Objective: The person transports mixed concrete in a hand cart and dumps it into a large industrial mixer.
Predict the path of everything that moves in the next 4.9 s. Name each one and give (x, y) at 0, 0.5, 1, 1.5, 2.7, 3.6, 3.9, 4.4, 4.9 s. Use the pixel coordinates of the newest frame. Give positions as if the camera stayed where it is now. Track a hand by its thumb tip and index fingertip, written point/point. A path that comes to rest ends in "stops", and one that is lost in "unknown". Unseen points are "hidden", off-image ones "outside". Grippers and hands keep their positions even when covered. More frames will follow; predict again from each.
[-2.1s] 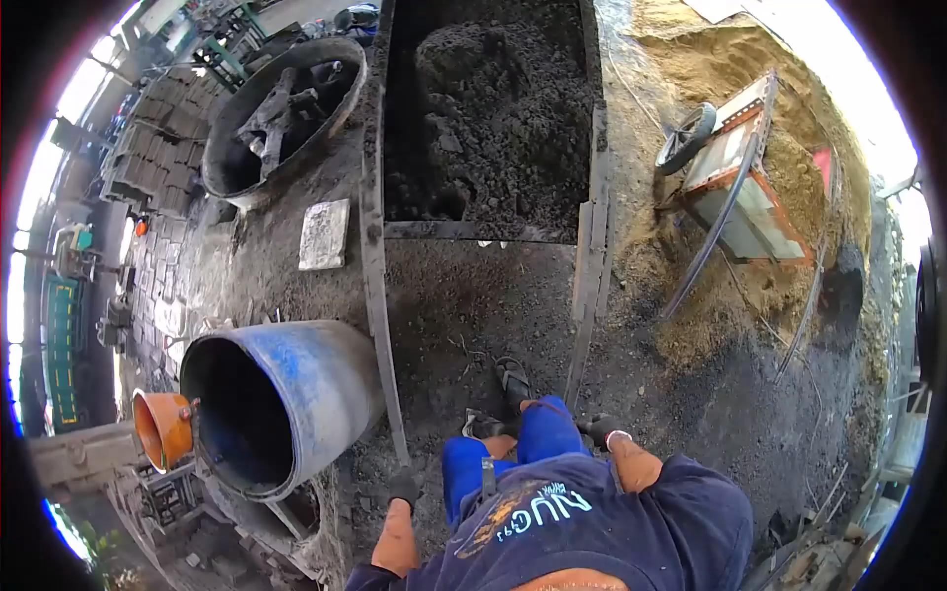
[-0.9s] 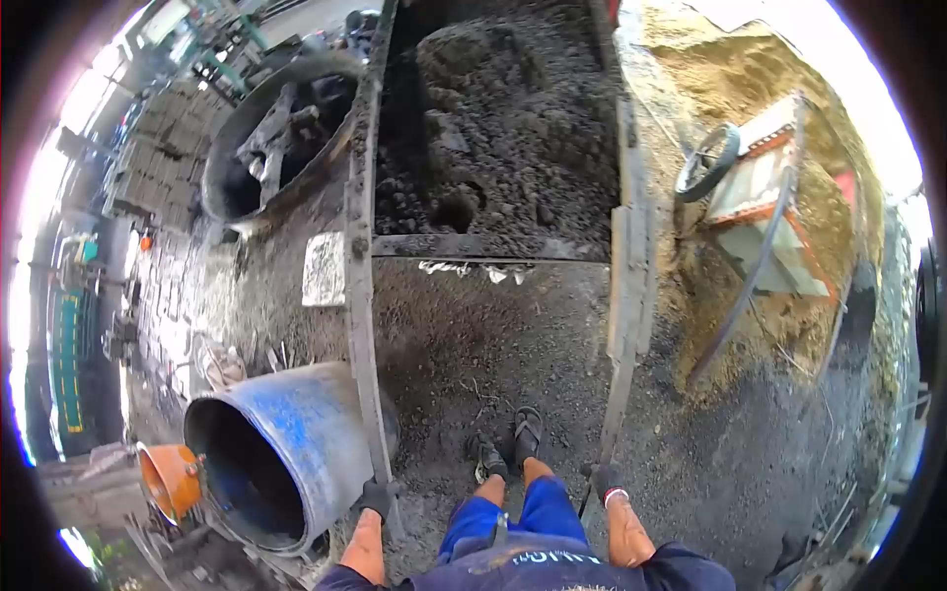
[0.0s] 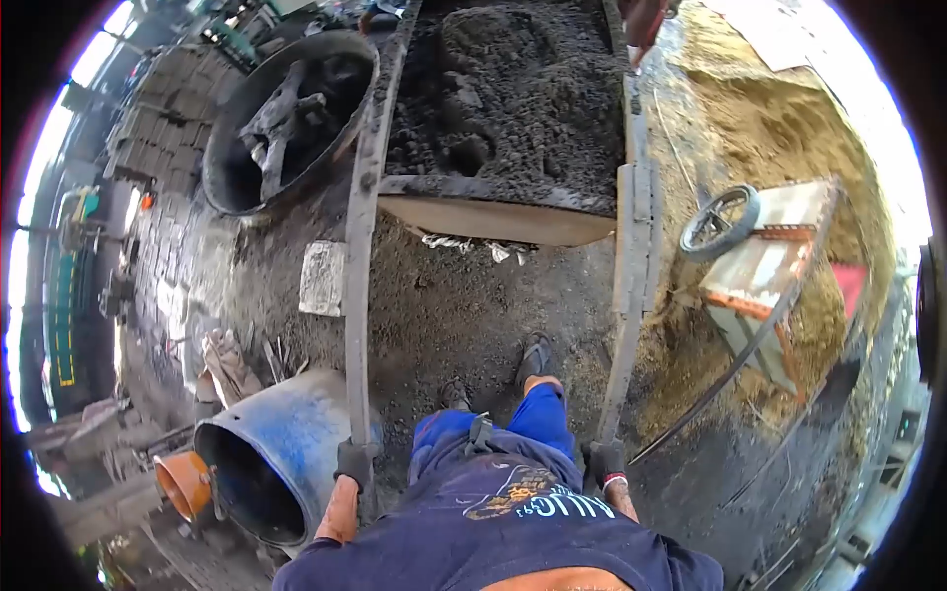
hand cart with long wooden handles: (503, 118) (557, 91) (554, 70) (531, 48) (524, 30) (486, 25) (467, 29) (485, 21) (478, 34)
left hand: (375, 449)/(372, 451) (500, 418)/(502, 429) (556, 365)/(560, 375) (609, 285)/(614, 295) (669, 185)/(674, 193) (694, 171)/(699, 178) (692, 189)/(696, 196) (679, 162)/(679, 166) (682, 161)/(680, 164)
right hand: (586, 449)/(589, 453) (708, 356)/(707, 355) (745, 299)/(743, 300) (753, 252)/(750, 253) (752, 139)/(751, 142) (698, 70)/(694, 72) (690, 74)/(687, 75) (671, 80)/(666, 78) (671, 71)/(669, 70)

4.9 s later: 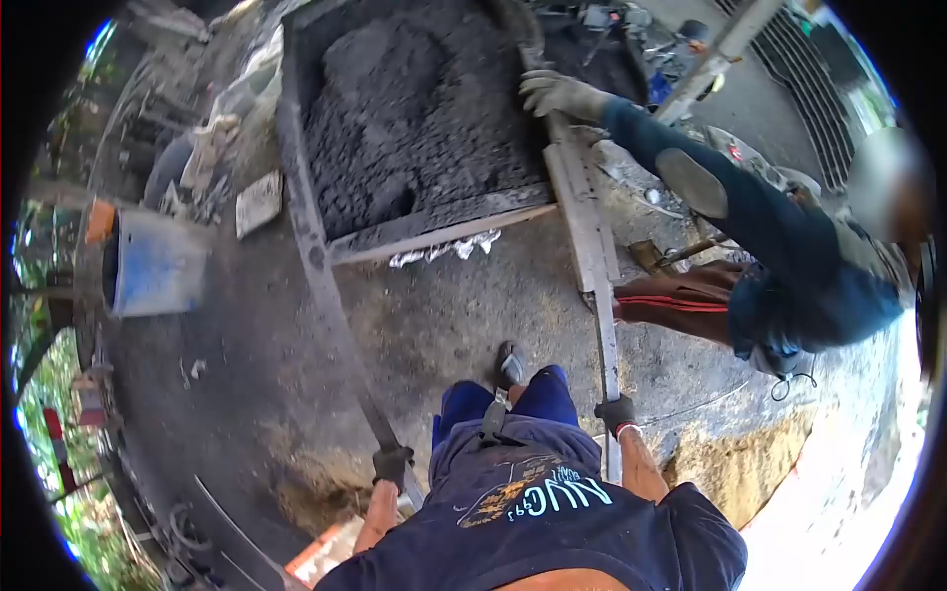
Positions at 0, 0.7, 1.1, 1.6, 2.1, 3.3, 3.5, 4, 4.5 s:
hand cart with long wooden handles: (422, 133) (441, 177) (412, 160) (399, 145) (394, 142) (409, 109) (409, 87) (406, 84) (410, 110)
left hand: (407, 449)/(403, 448) (419, 429)/(414, 428) (425, 427)/(416, 422) (406, 398)/(399, 394) (396, 373)/(389, 371) (539, 28)/(531, 6) (543, 15)/(542, 0) (542, 19)/(541, 7) (538, 18)/(539, 9)
right hand: (596, 408)/(603, 405) (578, 393)/(584, 388) (574, 391)/(582, 384) (573, 385)/(583, 380) (575, 360)/(584, 351) (559, 120)/(564, 123) (558, 119)/(563, 125) (558, 117)/(566, 125) (628, 145)/(624, 149)

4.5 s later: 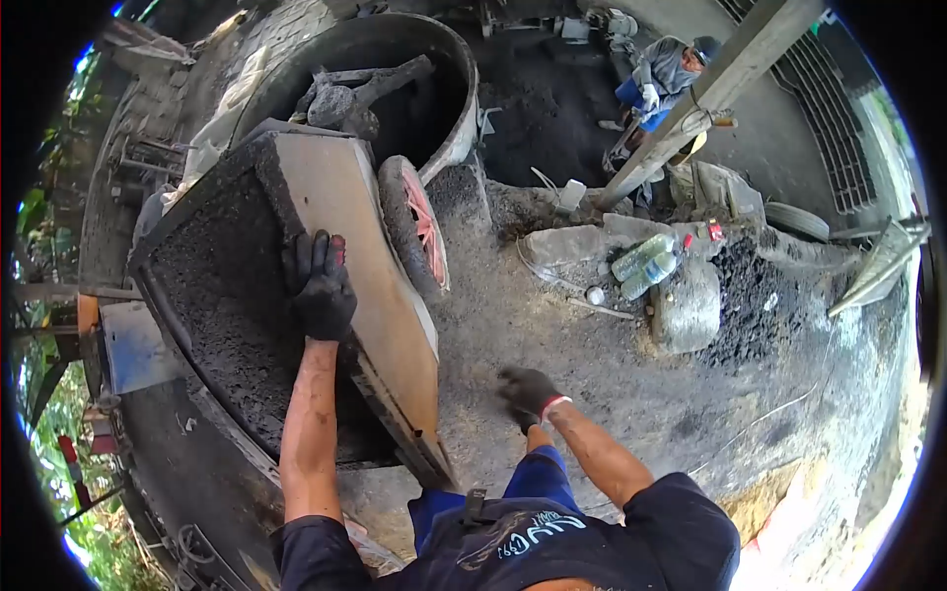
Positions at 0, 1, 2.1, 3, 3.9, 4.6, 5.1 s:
hinged metal cart end gate: (192, 199) (192, 199) (192, 199) (226, 189) (219, 181) (202, 178) (160, 147)
left hand: (338, 265)/(338, 239) (332, 264)/(334, 239) (201, 140)/(191, 132) (205, 146)/(196, 153) (205, 156)/(196, 158) (192, 148)/(180, 154) (184, 148)/(164, 154)
right hand: (500, 390)/(505, 376) (600, 331)/(607, 324) (344, 106)/(350, 104) (237, 196)/(250, 196) (271, 160)/(276, 164) (266, 160)/(273, 157) (203, 89)/(207, 83)

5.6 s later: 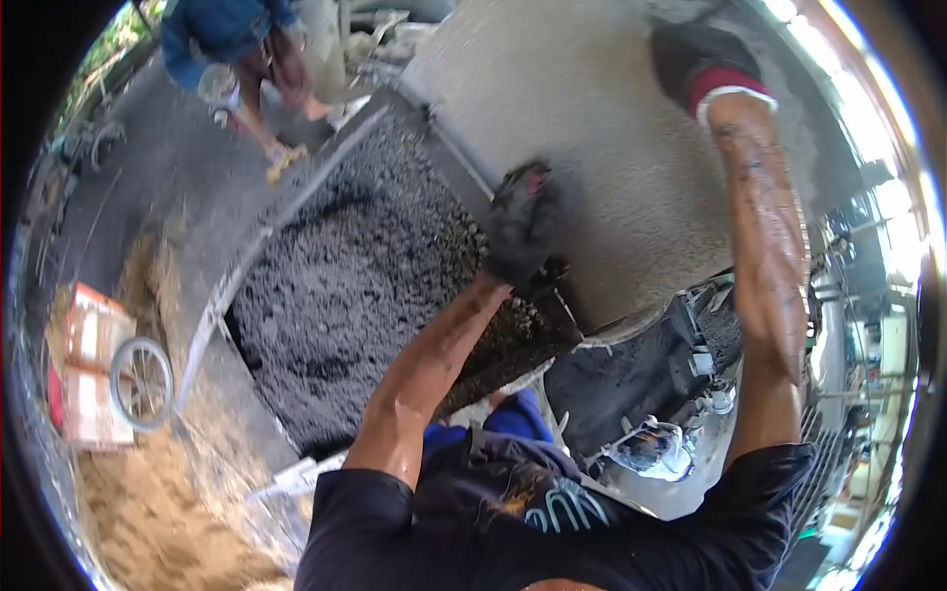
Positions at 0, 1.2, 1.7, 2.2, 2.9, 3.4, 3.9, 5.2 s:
hinged metal cart end gate: (599, 155) (630, 233) (344, 350) (394, 328) (422, 172) stops
right hand: (657, 41)/(665, 46) (287, 219)/(315, 173) (461, 502)/(464, 495) (491, 583)/(493, 578) outside (375, 584)/(381, 578) (319, 572)/(322, 568) (240, 510)/(258, 516)

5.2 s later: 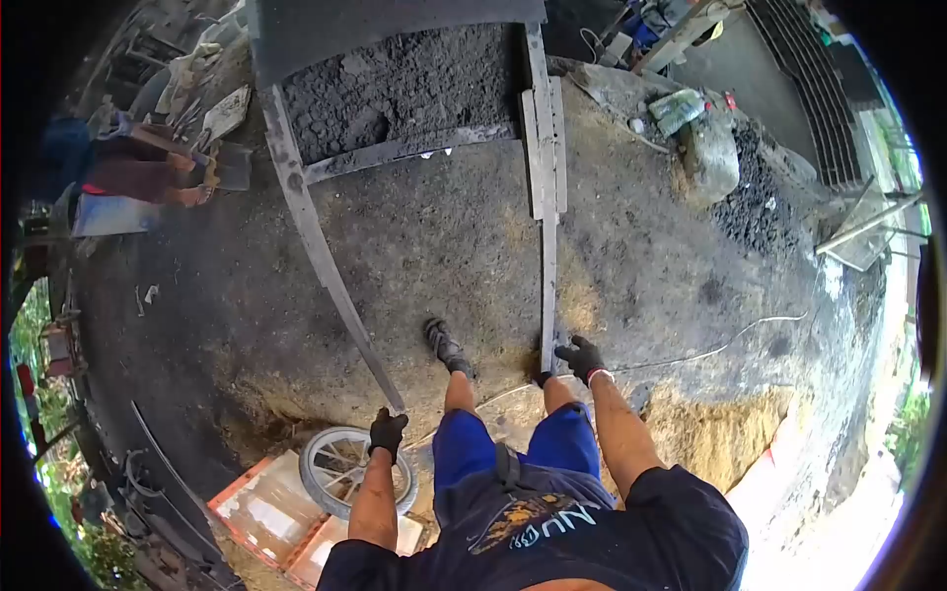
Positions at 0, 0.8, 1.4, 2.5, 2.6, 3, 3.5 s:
hand cart with long wooden handles: (407, 89) (391, 122) (369, 20) hidden hidden hidden hidden
left hand: (405, 416)/(393, 413) (395, 387)/(391, 386) (334, 416)/(334, 420) unknown
right hand: (557, 350)/(573, 338) (531, 353)/(536, 351) (563, 369)/(574, 377) unknown

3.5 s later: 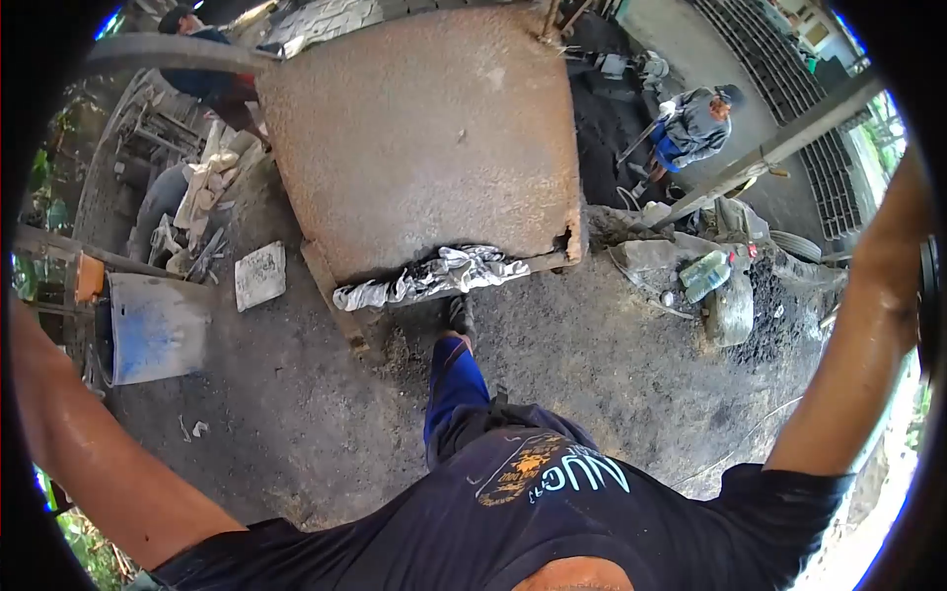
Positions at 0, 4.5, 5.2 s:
hand cart with long wooden handles: (429, 155) hidden (544, 60)

